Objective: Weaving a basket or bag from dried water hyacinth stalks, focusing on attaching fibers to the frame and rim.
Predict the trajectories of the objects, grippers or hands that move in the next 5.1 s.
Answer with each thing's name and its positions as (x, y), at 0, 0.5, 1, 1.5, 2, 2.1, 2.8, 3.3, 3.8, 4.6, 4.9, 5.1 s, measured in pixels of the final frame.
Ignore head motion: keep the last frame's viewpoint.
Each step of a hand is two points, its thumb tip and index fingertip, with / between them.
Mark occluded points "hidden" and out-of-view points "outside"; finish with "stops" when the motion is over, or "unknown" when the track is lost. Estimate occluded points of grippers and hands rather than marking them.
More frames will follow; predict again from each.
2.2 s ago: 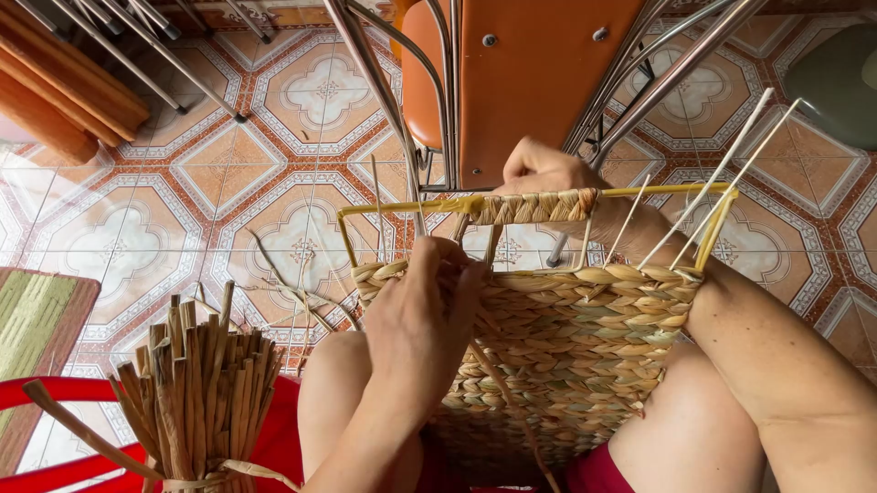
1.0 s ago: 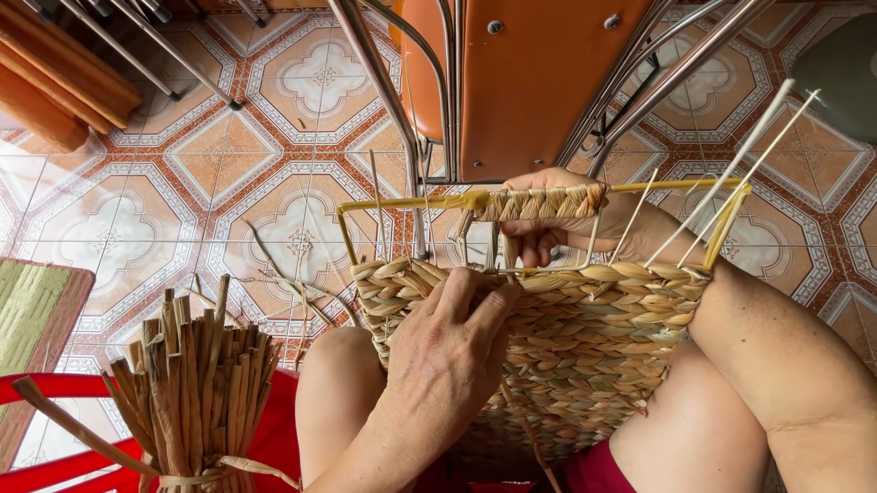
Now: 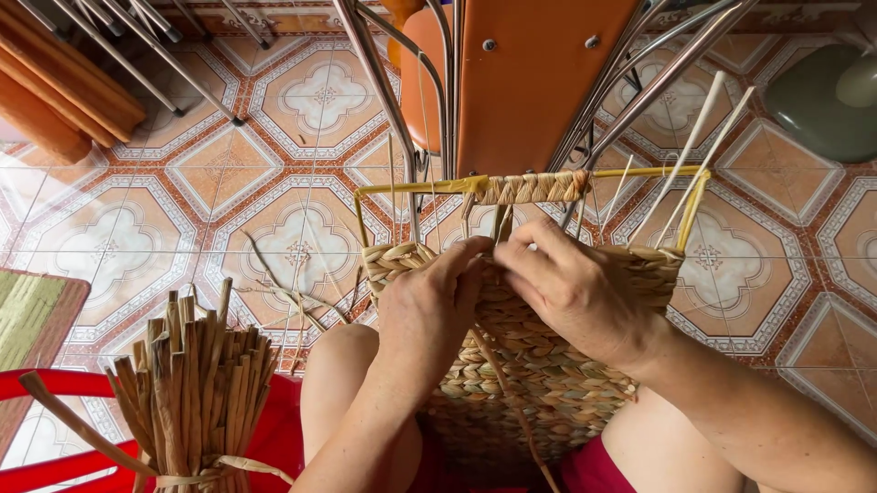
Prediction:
short pale hyacinth strand: (502, 227) (552, 335) (590, 238) (539, 169) (556, 222) (535, 221) (511, 231) (510, 235) (503, 243) (525, 248) (514, 246) (535, 304)
left hand: (480, 265)/(482, 243) (491, 263)/(494, 252) (492, 259)/(505, 253) (503, 242)/(481, 276) (506, 243)/(483, 268) (502, 244)/(480, 270) (495, 251)/(489, 237) (495, 302)/(508, 262) (494, 283)/(497, 270) (501, 241)/(504, 234) (499, 239)/(498, 227) (502, 251)/(499, 243)
right hand: (504, 279)/(500, 258) (593, 419)/(590, 399) (666, 198)/(677, 194) (720, 17)/(723, 22) (506, 221)/(501, 232) (505, 223)/(507, 233) (532, 181)/(522, 172) (516, 210)/(501, 214) (506, 248)/(493, 249) (561, 277)/(567, 261) (517, 273)/(515, 262) (550, 336)/(552, 326)

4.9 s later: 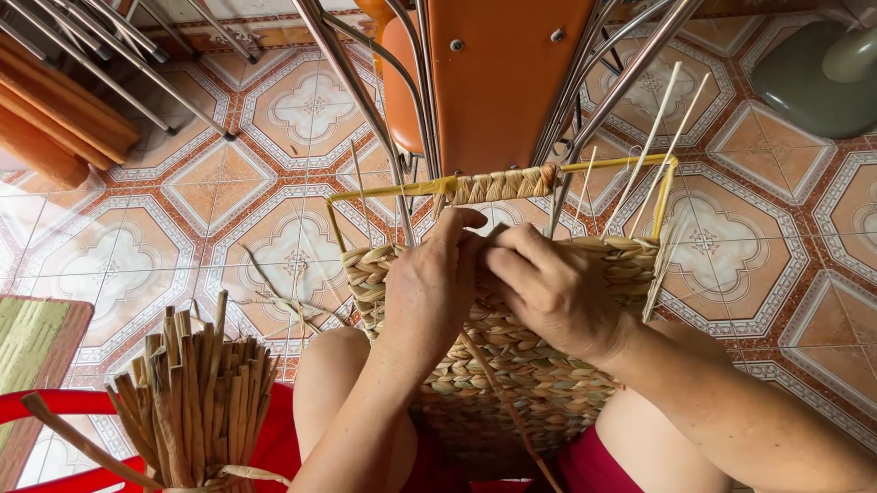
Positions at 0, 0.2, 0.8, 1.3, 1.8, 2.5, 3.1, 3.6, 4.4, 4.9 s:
short pale hyacinth strand: (491, 241) (510, 297) (588, 224) (555, 197) (537, 208) (523, 211) (515, 219) (513, 236) (516, 221) (511, 221)
left hand: (474, 236)/(473, 224) (479, 247)/(475, 239) (462, 290)/(515, 241) (483, 270)/(520, 240) (483, 236)/(486, 232) (505, 222)/(500, 246) (509, 257)/(499, 258) (510, 265)/(494, 248) (497, 233)/(500, 253) (496, 228)/(497, 256)
right hand: (497, 268)/(492, 257) (527, 328)/(528, 318) (659, 185)/(655, 193) (604, 134)/(593, 115) (533, 230)/(525, 232) (544, 201)/(538, 186) (536, 195)/(512, 189) (515, 237)/(508, 225) (554, 198)/(531, 186) (514, 267)/(509, 257)

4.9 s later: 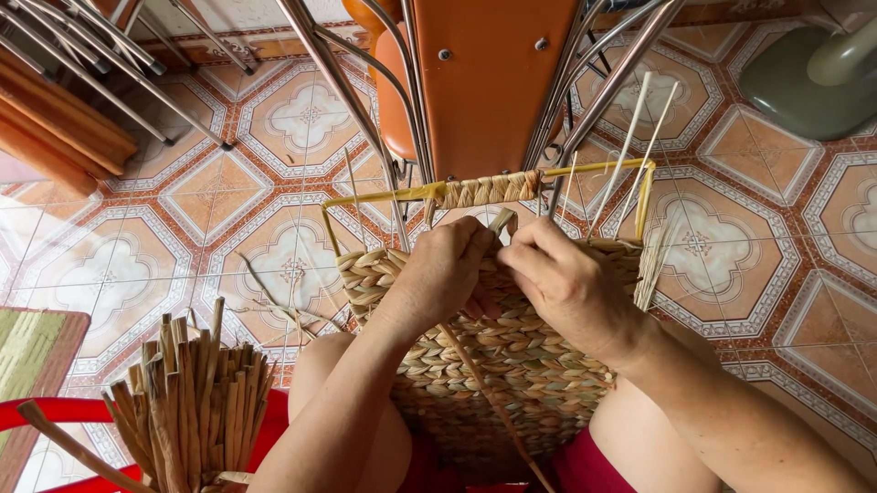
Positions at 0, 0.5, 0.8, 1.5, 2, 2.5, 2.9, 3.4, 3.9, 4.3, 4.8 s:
short pale hyacinth strand: (503, 223) (513, 286) (514, 301) (512, 204) (506, 218) (504, 221) (509, 220) (503, 225) (515, 250) (519, 251) (525, 256)
left hand: (488, 230)/(490, 257) (483, 262)/(475, 255) (476, 269)/(493, 249) (497, 240)/(482, 230) (499, 244)/(495, 248) (505, 230)/(493, 255) (513, 254)/(503, 260) (512, 261)/(488, 245) (500, 241)/(498, 252) (501, 231)/(500, 254) (510, 234)/(500, 237)
right hand: (507, 267)/(501, 257) (508, 342)/(516, 331) (523, 359)/(532, 356) (795, 5)/(757, 57) (510, 231)/(496, 221) (521, 214)/(513, 191) (522, 208)/(512, 203) (515, 216)/(503, 215) (525, 243)/(509, 241) (656, 154)/(648, 155) (530, 276)/(536, 276)

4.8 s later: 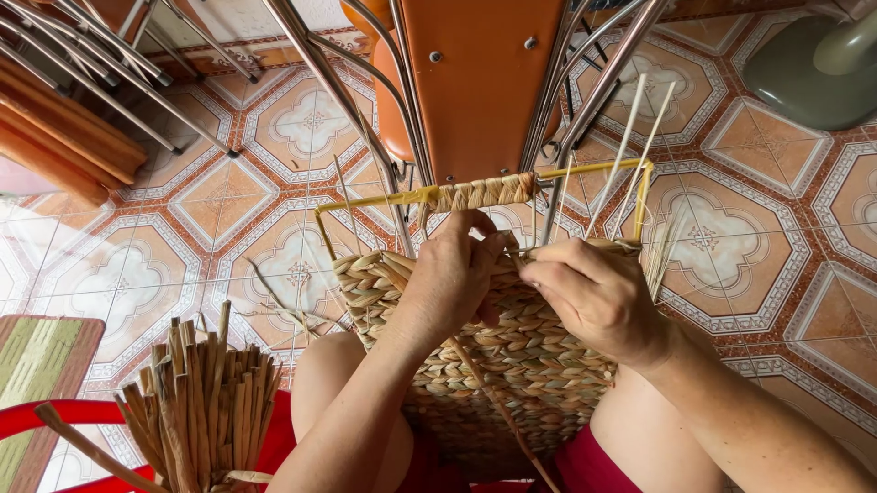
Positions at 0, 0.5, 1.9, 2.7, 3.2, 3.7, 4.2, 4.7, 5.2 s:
short pale hyacinth strand: (518, 256) (542, 245) (507, 233) (507, 232) (514, 239) (508, 229) (512, 231) (532, 243) (538, 235)
left hand: (502, 235)/(493, 238) (499, 263)/(512, 256) (508, 244)/(500, 247) (518, 255)/(489, 241) (509, 243)/(502, 251) (499, 220)/(502, 242) (500, 222)/(505, 243) (506, 237)/(516, 235) (508, 243)/(518, 237)
right hand: (524, 277)/(529, 276) (567, 232)/(580, 234) (515, 222)/(500, 215) (510, 229)/(503, 218) (518, 244)/(513, 251) (714, 86)/(705, 95) (529, 249)/(518, 242) (548, 245)/(555, 241) (559, 219)/(567, 212)

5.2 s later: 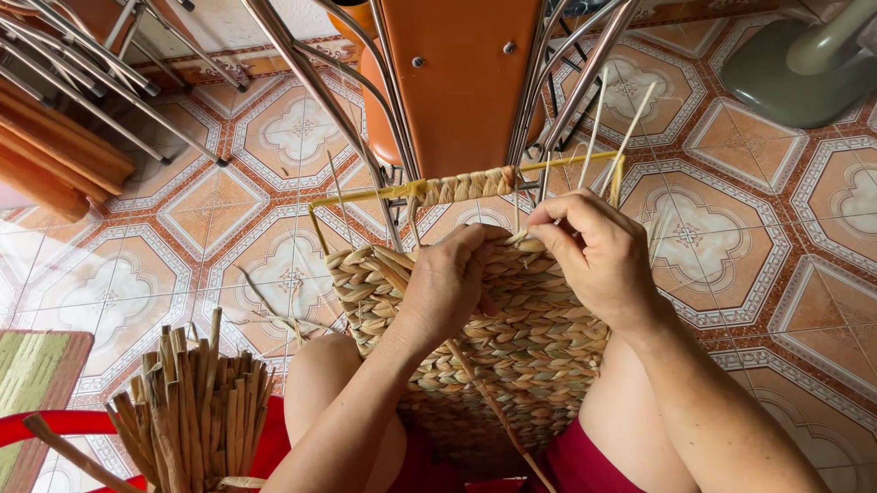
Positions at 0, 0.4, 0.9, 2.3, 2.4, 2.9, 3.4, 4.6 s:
long tan hyacinth strand: (488, 400) (488, 400) (488, 400) (488, 400) (488, 400) (488, 400) (488, 400) (462, 375)
left hand: (492, 246)/(502, 240) (491, 245)/(501, 247) (502, 227)/(503, 236) (505, 230)/(513, 224) (508, 230)/(516, 226) (506, 235)/(512, 245) (472, 261)/(480, 225) (377, 257)/(360, 248)
right hand: (540, 222)/(547, 215) (515, 231)/(523, 224) (532, 235)/(539, 222) (538, 218)/(529, 188) (538, 226)/(526, 198) (526, 238)/(532, 232) (522, 237)/(522, 213) (445, 258)/(445, 251)

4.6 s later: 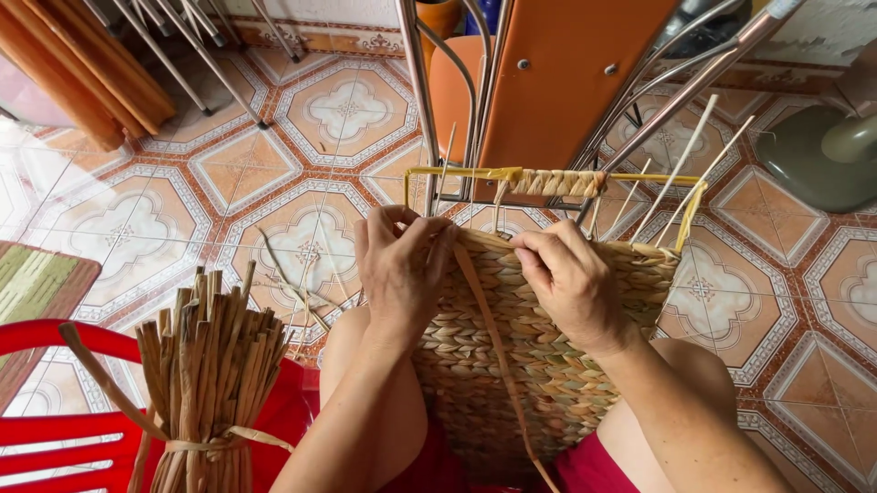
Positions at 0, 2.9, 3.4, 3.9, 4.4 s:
long tan hyacinth strand: (502, 363) (502, 361) (503, 356) (498, 358) (476, 362)
long thick hyacinth stalk: hidden (790, 209) (664, 274) (657, 271) (648, 280)
left hand: (454, 232)/(441, 219) (455, 228)/(450, 217) (448, 243)/(440, 236) (456, 231)/(446, 225) (453, 215)/(453, 204)
right hand: (517, 248)/(523, 240) (753, 228)/(751, 212) (480, 236)/(484, 215) (465, 243)/(478, 222) (509, 274)/(503, 265)

